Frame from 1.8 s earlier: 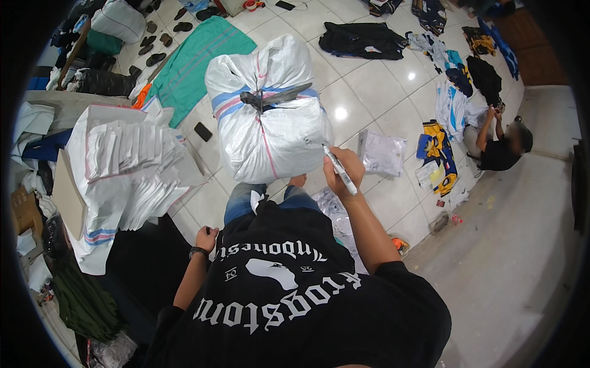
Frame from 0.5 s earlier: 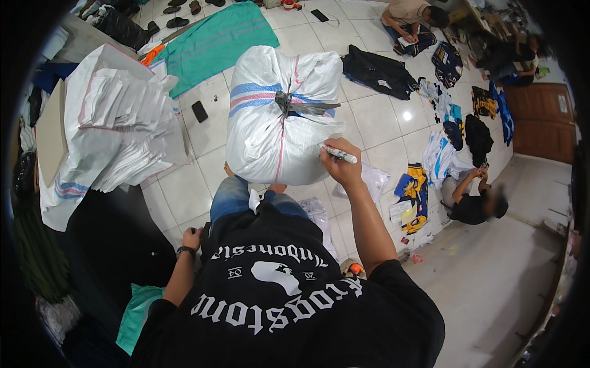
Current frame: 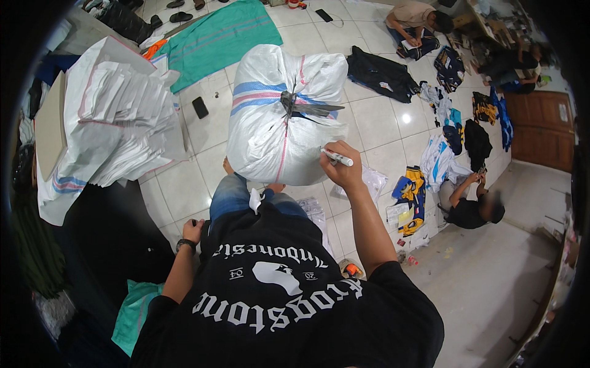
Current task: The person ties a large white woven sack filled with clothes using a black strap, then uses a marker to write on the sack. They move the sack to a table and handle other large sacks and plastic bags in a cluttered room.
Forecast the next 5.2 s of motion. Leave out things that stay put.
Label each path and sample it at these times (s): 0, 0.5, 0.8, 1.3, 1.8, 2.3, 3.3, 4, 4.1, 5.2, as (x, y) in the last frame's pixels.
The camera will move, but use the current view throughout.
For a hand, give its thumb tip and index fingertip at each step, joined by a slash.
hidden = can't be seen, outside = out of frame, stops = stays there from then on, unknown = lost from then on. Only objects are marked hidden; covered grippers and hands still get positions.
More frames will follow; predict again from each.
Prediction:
white marker pen: (337, 157) (344, 161) (339, 158) (343, 159) (348, 160) (354, 161) (355, 155) (355, 154) (354, 154) (340, 153)
black marker cap: (195, 223) (192, 220) (194, 207) (195, 230) (196, 219) stops
left hand: (202, 219)/(199, 226) (201, 216)/(198, 222) (202, 205)/(198, 212) (202, 226)/(199, 232) (204, 216)/(200, 223) stops
right hand: (324, 155)/(327, 150) (329, 153)/(332, 148) (326, 153)/(328, 149) (329, 151)/(332, 146) (333, 149)/(336, 146) (336, 149)/(340, 145) (339, 148)/(342, 143) (339, 147)/(342, 143) (338, 147)/(342, 143) (326, 147)/(330, 141)

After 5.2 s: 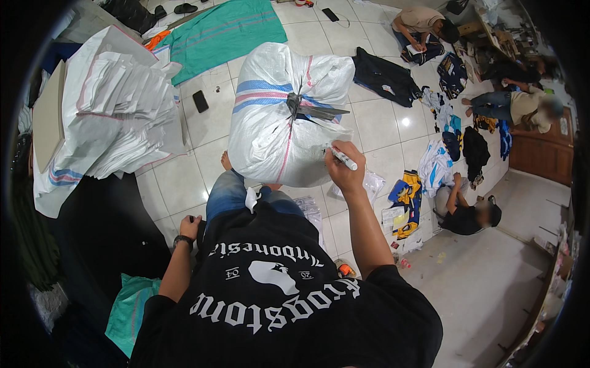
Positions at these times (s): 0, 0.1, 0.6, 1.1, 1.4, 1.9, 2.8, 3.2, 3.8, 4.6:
white marker pen: (344, 158) (344, 158) (340, 156) (341, 153) (350, 152) (354, 151) (341, 144) (340, 143) (345, 142) (363, 152)
right hand: (330, 151)/(334, 146) (329, 152)/(333, 146) (326, 152)/(330, 146) (331, 149)/(334, 143) (335, 148)/(339, 144) (339, 147)/(343, 143) (327, 144)/(330, 139) (326, 144)/(330, 138) (331, 142)/(335, 138) (346, 143)/(350, 141)

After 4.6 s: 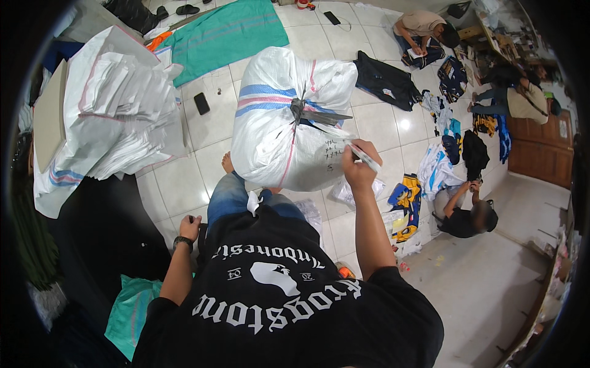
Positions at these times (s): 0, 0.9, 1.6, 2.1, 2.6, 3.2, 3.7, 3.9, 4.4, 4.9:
white marker pen: (364, 156) (263, 223) (186, 222) (226, 221) (286, 230) (302, 231) (298, 224) (294, 213) (299, 210) (295, 197)
black marker cap: (192, 219) (228, 193) (169, 209) (197, 206) (256, 218) (273, 220) (270, 217) (265, 209) (270, 214) hidden
left hand: (199, 215)/(196, 222) (234, 205)/(229, 196) (178, 220)/(181, 218) (159, 207)/(164, 181) unknown
right hand: (348, 148)/(352, 145) (239, 218)/(246, 212) (163, 216)/(169, 215) (205, 210)/(206, 210) (273, 220)/(270, 219) (289, 223)/(287, 222) (283, 214)/(280, 215) (281, 207)/(279, 208) (286, 203)/(281, 207) (284, 205)/(295, 205)

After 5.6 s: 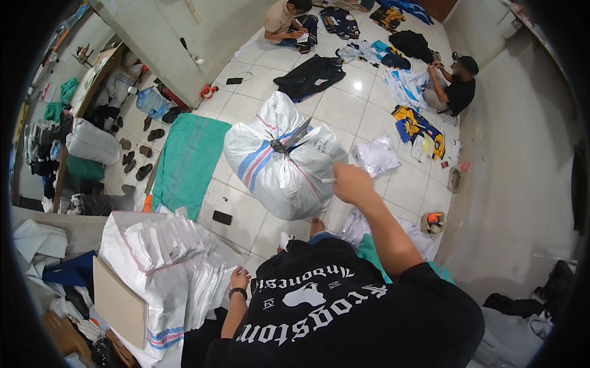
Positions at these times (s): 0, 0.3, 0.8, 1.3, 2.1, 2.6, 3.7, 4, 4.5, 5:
white marker pen: (333, 180) (333, 182) (331, 185) (325, 155) (360, 355) outside (395, 310) (363, 295) (411, 268) (392, 243)
black marker cap: hidden hidden hidden hidden (351, 366) outside hidden hidden hidden (394, 265)
left hand: (246, 270)/(242, 266) (252, 279)/(248, 276) (261, 278)/(256, 276) (250, 224)/(245, 219) (294, 226)/(294, 228) (306, 270)/(308, 266) (260, 256)/(258, 252) (256, 256)/(253, 251) (272, 283)/(267, 276) (268, 287)/(264, 283)
right hand: (339, 181)/(341, 175) (335, 190)/(337, 185) (338, 187)/(334, 178) (332, 159)/(329, 165) (356, 358)/(356, 357) outside (386, 316)/(377, 322) (357, 297)/(352, 302) (405, 269)/(402, 276) (397, 255)/(390, 259)

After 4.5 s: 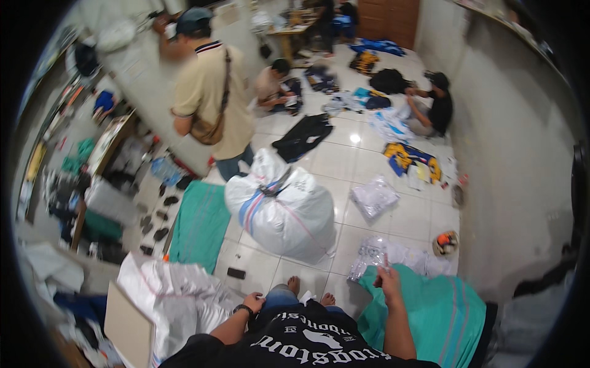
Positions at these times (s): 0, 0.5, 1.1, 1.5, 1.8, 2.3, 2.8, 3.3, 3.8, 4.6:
white marker pen: (385, 265) (355, 238) (253, 283) (247, 283) (245, 281) (339, 263) (385, 256) (448, 347) (446, 346) (442, 346)
black marker cap: hidden (358, 261) (252, 276) (255, 282) (259, 284) (345, 281) (380, 271) (437, 355) (434, 355) (429, 355)
left hand: (264, 299)/(260, 295) (261, 304)/(259, 302) (238, 289)/(244, 285) (230, 280)/(234, 280) (232, 273)/(234, 276) (270, 274)/(270, 262) (271, 293)/(270, 282) (319, 270)/(324, 255) (94, 346)/(112, 362) outside
right hand: (379, 267)/(378, 275) (363, 249)/(357, 255) (253, 279)/(255, 275) (256, 285)/(259, 286) (259, 287)/(265, 290) (346, 278)/(341, 279) (382, 272)/(380, 269) (434, 356)/(436, 357) (443, 335)/(461, 338) (405, 307)/(419, 306)

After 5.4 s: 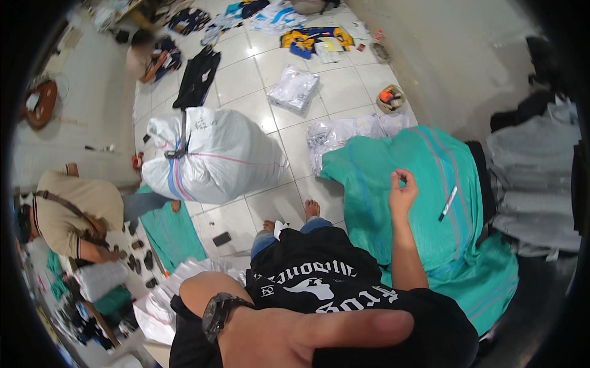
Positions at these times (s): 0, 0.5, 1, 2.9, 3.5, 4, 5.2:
tied white woven sack with stripes: (212, 155) (212, 155) (212, 155) (212, 155) (214, 152) (217, 147) (216, 143)
left hand: outside outside (115, 331)/(121, 323) (37, 201)/(31, 193) (162, 176)/(157, 167) (161, 161)/(162, 162) (167, 160)/(166, 153)
right hand: (394, 174)/(397, 173) (339, 139)/(340, 139) (265, 176)/(267, 170) (211, 171)/(225, 156) (223, 181)/(224, 167) (227, 152)/(235, 155) (226, 145)/(233, 144)

